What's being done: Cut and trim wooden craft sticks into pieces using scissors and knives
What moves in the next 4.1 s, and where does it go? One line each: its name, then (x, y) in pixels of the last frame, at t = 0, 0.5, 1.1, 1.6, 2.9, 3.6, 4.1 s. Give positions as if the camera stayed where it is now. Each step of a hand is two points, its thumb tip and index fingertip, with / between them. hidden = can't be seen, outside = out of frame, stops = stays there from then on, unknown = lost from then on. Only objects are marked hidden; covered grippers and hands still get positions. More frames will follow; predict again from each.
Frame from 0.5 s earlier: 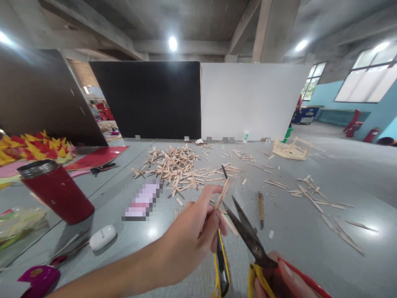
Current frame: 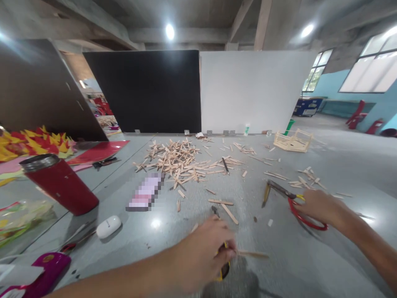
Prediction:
scissors with red and yellow handles: (293, 198) hidden hidden (273, 207) stops
large yellow and black utility knife: (222, 252) (210, 226) (208, 220) stops
slim dark yellow craft knife: (266, 194) (266, 194) (240, 183) (248, 179) (235, 204) (246, 206) (250, 211)
wooden craft stick: (249, 253) (238, 246) (234, 243) (234, 248) (233, 253) stops
left hand: (231, 248)/(229, 258) (223, 245)/(223, 250) (220, 259)/(228, 245) (219, 279)/(235, 251) (219, 297)/(235, 257) outside/(234, 258) (220, 297)/(234, 256)
right hand: (293, 200)/(302, 208) (272, 190)/(256, 186) (249, 183)/(241, 186) (261, 169)/(257, 165) (243, 213)/(245, 222) (253, 198)/(256, 225) (265, 196)/(270, 207)

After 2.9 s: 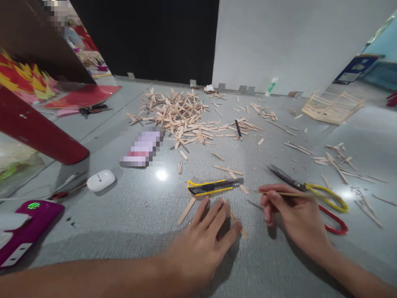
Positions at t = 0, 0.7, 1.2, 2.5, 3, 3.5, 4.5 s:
large yellow and black utility knife: (213, 187) (213, 187) (213, 187) (213, 187) (217, 186) (360, 238) (311, 238)
slim dark yellow craft knife: (284, 194) (281, 189) (279, 185) stops
left hand: (217, 254)/(239, 226) (216, 256)/(237, 226) (218, 253)/(237, 224) (221, 248)/(236, 226) (225, 250)/(238, 228) (225, 253)/(240, 226) (208, 233)/(233, 217)
right hand: (263, 190)/(259, 198) (277, 174)/(270, 201) (289, 173)/(288, 184) (265, 176)/(264, 187) (247, 181)/(232, 181) (294, 177)/(306, 189) (311, 246)/(304, 232)

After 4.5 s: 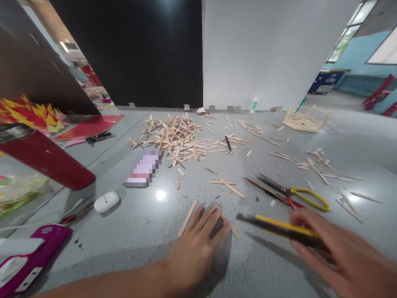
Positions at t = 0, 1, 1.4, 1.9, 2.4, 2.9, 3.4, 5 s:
large yellow and black utility knife: (287, 231) (281, 219) (279, 226) (277, 227) (276, 224) (276, 226) (274, 230) (279, 236)
left hand: (207, 245)/(229, 226) (223, 249)/(239, 231) (225, 253)/(238, 229) (223, 257)/(238, 229) (225, 252)/(238, 226) (224, 249)/(238, 227) (223, 253)/(240, 225) (226, 253)/(239, 229)
right hand: (293, 242)/(286, 229) (244, 206)/(244, 216) (242, 211)/(241, 223) (239, 214)/(237, 222) (237, 212)/(236, 224) (236, 212)/(238, 226) (234, 211)/(244, 231) (233, 217)/(245, 231)

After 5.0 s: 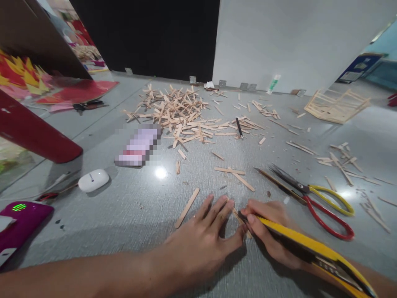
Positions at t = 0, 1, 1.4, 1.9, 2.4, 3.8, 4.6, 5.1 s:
large yellow and black utility knife: (306, 251) (312, 206) (319, 218) (329, 223) (327, 243) (306, 250) (290, 204) (270, 192)
wooden craft stick: (241, 221) (240, 218) (249, 222) (246, 227) (242, 232) (244, 225) stops
left hand: (227, 248)/(245, 225) (225, 241)/(233, 222) (234, 255)/(241, 250) (236, 252)/(237, 242) (227, 252)/(247, 232) (232, 253)/(250, 222) (227, 251)/(243, 226) (223, 246)/(243, 226)
right hand: (242, 215)/(253, 230) (263, 183)/(261, 203) (263, 187)/(257, 204) (267, 191)/(262, 209) (259, 207)/(260, 225) (244, 211)/(257, 230) (298, 191)/(308, 185) (278, 174)/(279, 175)

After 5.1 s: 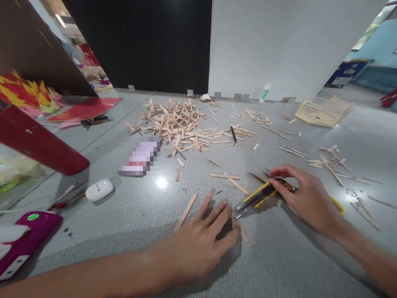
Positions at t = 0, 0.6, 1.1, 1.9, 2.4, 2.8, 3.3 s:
large yellow and black utility knife: (263, 195) (267, 205) (283, 219) (289, 223) (281, 213) (276, 205) (268, 212)
right hand: (268, 177)/(270, 178) (256, 209)/(241, 208) (269, 225)/(244, 214) (251, 235)/(252, 237) unknown

